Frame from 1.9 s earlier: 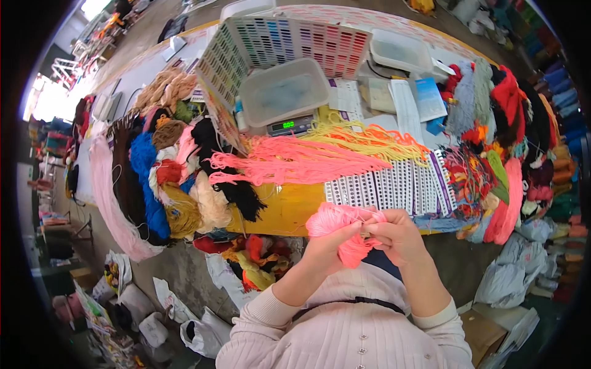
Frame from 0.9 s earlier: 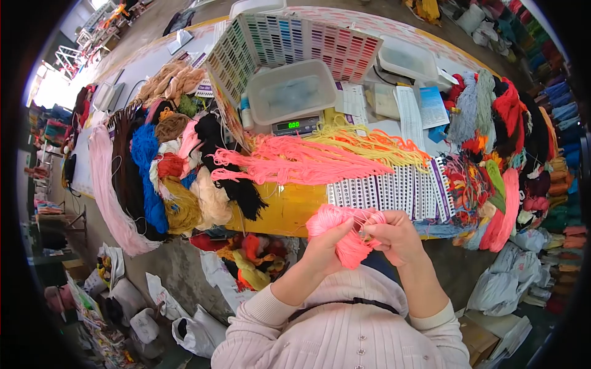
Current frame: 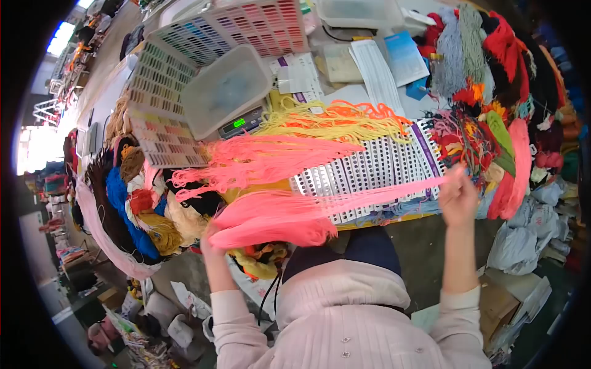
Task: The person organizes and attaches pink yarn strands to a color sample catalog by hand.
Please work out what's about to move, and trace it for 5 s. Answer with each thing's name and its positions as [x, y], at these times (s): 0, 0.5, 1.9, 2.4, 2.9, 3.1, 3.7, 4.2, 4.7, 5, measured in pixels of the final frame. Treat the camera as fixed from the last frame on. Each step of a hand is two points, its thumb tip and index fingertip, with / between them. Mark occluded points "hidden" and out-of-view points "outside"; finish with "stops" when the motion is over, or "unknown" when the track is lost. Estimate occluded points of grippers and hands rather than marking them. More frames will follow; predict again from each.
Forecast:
pink yarn skein: [263, 220] [263, 201] [341, 158] [347, 144] [343, 152] [306, 172] [187, 248] [222, 266] [275, 271] [270, 280]
thin bunch of pink yarn strands: [392, 193] [476, 157] [420, 143] [419, 144] [405, 151] [332, 154] [295, 158] hidden hidden hidden
left hand: [213, 223]/[217, 218] [235, 185]/[238, 186] [375, 149]/[376, 151] [366, 139]/[369, 140] [348, 145]/[350, 147] [286, 146]/[292, 148] [109, 272]/[110, 261] [234, 266]/[267, 247] [316, 283]/[334, 258] [299, 286]/[329, 270]
right hand: [463, 172]/[464, 182] [512, 139]/[511, 142] [380, 157]/[378, 142] [383, 151]/[383, 138] [374, 153]/[374, 140] [373, 153]/[374, 141] [376, 160]/[379, 143] [357, 220]/[357, 216] [330, 286]/[321, 287] [338, 295]/[327, 298]

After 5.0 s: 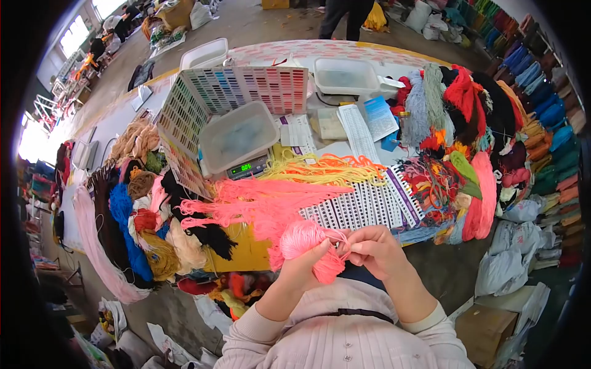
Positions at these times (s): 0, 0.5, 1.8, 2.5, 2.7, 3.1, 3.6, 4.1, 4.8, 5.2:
pink yarn skein: [305, 242] [314, 239] [316, 243] [318, 245] [319, 247] [326, 248] [330, 251] [331, 246] [330, 238] [340, 223]
thin bunch of pink yarn strands: hidden hidden [360, 230] [365, 238] [371, 231] [369, 239] [377, 235] [368, 240] [369, 228] [376, 245]
left hand: [327, 242]/[345, 233] [330, 235]/[349, 226] [325, 233]/[356, 226] [341, 240]/[353, 233] [327, 235]/[353, 234] [331, 239]/[357, 231] [325, 240]/[359, 233] [334, 238]/[363, 227] [348, 231]/[361, 221] [361, 231]/[357, 243]
right hand: [355, 245]/[348, 247] [349, 247]/[340, 248] [357, 239]/[349, 244] [355, 248]/[348, 247] [370, 242]/[366, 242] [355, 253]/[353, 255] [381, 243]/[371, 243] [353, 252]/[349, 252] [367, 239]/[364, 241] [388, 251]/[389, 254]

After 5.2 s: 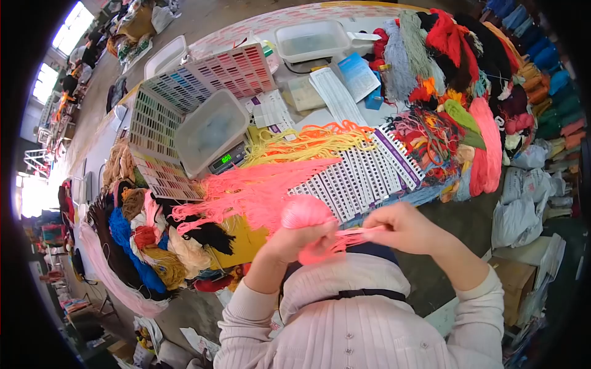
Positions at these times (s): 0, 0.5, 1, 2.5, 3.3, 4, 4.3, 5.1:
pink yarn skein: [303, 217] [247, 231] [234, 223] [315, 175] [236, 243] [315, 182] [324, 172] [236, 240]
thin bunch of pink yarn strands: [351, 236] [411, 163] [421, 146] [374, 157] [434, 162] [385, 150] [383, 155] [421, 165]
left hand: [330, 222]/[328, 237] [184, 248]/[189, 245] [203, 219]/[194, 214] [338, 174]/[339, 177] [182, 240]/[186, 241] [338, 183]/[336, 182] [350, 170]/[350, 173] [192, 242]/[196, 238]
right hand: [367, 243]/[369, 245] [472, 125]/[474, 131] [478, 113]/[479, 116] [352, 177]/[351, 180] [487, 123]/[485, 122] [397, 158]/[395, 157] [360, 175]/[358, 176] [475, 132]/[473, 129]

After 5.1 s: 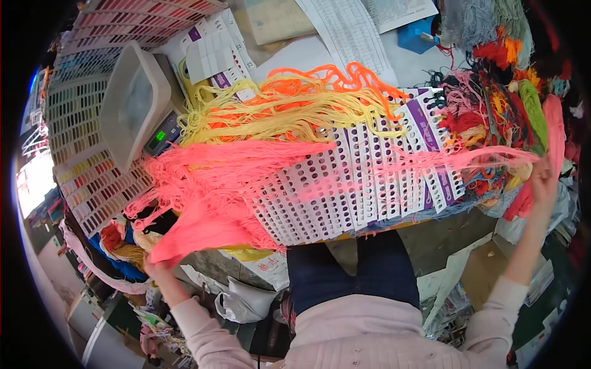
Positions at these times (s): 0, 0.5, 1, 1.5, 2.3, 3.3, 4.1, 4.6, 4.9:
pink yarn skein: [196, 231] [179, 233] [285, 155] [293, 151] [290, 149] [177, 202] [292, 158] [293, 148] [303, 146]
thin bunch of pink yarn strands: [462, 159] [547, 173] [448, 124] [439, 122] [439, 131] [270, 154] hidden hidden hidden
white punched yarn sample cards: [358, 177] [358, 177] [358, 177] [383, 170] [391, 163] [391, 163] [392, 160] [399, 142] [399, 142]
left hand: [147, 248]/[151, 240] [145, 231]/[148, 223] [349, 151]/[347, 151] [355, 143]/[355, 144] [329, 141]/[336, 144] [114, 192]/[120, 180] [340, 156]/[342, 156] [343, 144]/[338, 139] [349, 145]/[350, 142]
right hand: [550, 163]/[549, 155] [551, 151]/[553, 141] [367, 145]/[369, 132] [365, 160]/[362, 139] [360, 156]/[363, 135] [352, 148]/[355, 130] [468, 155]/[471, 153] [353, 150]/[354, 134] [355, 152]/[359, 131]

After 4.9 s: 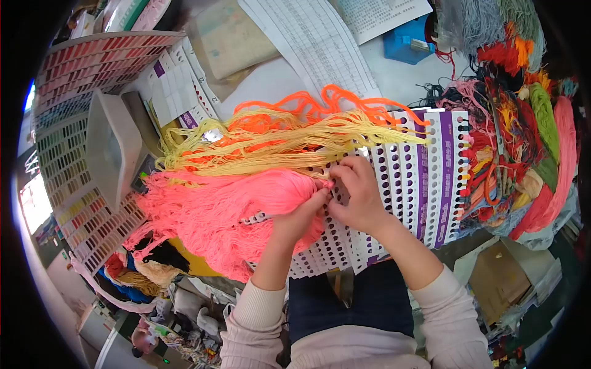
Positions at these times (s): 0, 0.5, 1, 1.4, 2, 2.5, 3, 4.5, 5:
pink yarn skein: [272, 196] [264, 196] [268, 200] [196, 227] [192, 325] [194, 316] [228, 268] outside outside
left hand: [324, 192]/[326, 187] [305, 202]/[304, 198] [317, 194]/[314, 189] [186, 230]/[192, 228] [191, 337]/[204, 342] [197, 330]/[209, 336] [255, 275]/[264, 267] outside outside
right hand: [332, 198]/[336, 176] [328, 194]/[331, 175] [334, 194]/[338, 184] [331, 194]/[327, 176] [331, 190]/[332, 188] [329, 193]/[331, 191] [333, 193]/[334, 184] [356, 314]/[366, 316] outside

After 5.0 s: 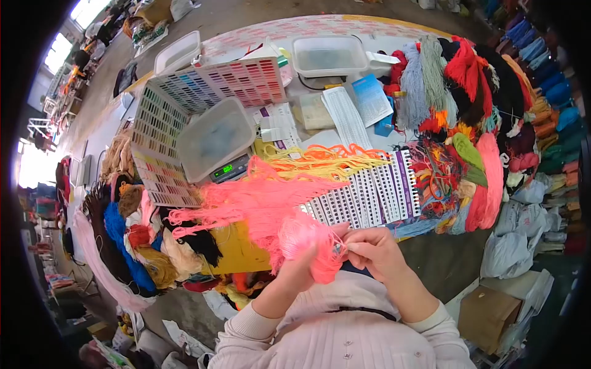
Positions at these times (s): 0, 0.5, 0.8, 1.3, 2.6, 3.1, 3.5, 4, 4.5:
pink yarn skein: [305, 240] [289, 252] [292, 252] [304, 250] [303, 247] [303, 246] [301, 245] stops
left hand: [315, 237]/[342, 225] [304, 253]/[338, 240] [305, 249]/[337, 240] [322, 248]/[343, 239] [304, 236]/[341, 232] [318, 246]/[336, 232] [314, 242]/[329, 229] [300, 233]/[327, 229] [300, 233]/[331, 231]
right hand: [350, 244]/[343, 245] [332, 261]/[326, 259] [337, 263]/[331, 262] [342, 255]/[339, 259] [331, 253]/[327, 252] [337, 250]/[332, 252] [333, 246]/[329, 246] [343, 244]/[340, 245] [329, 253]/[330, 256]

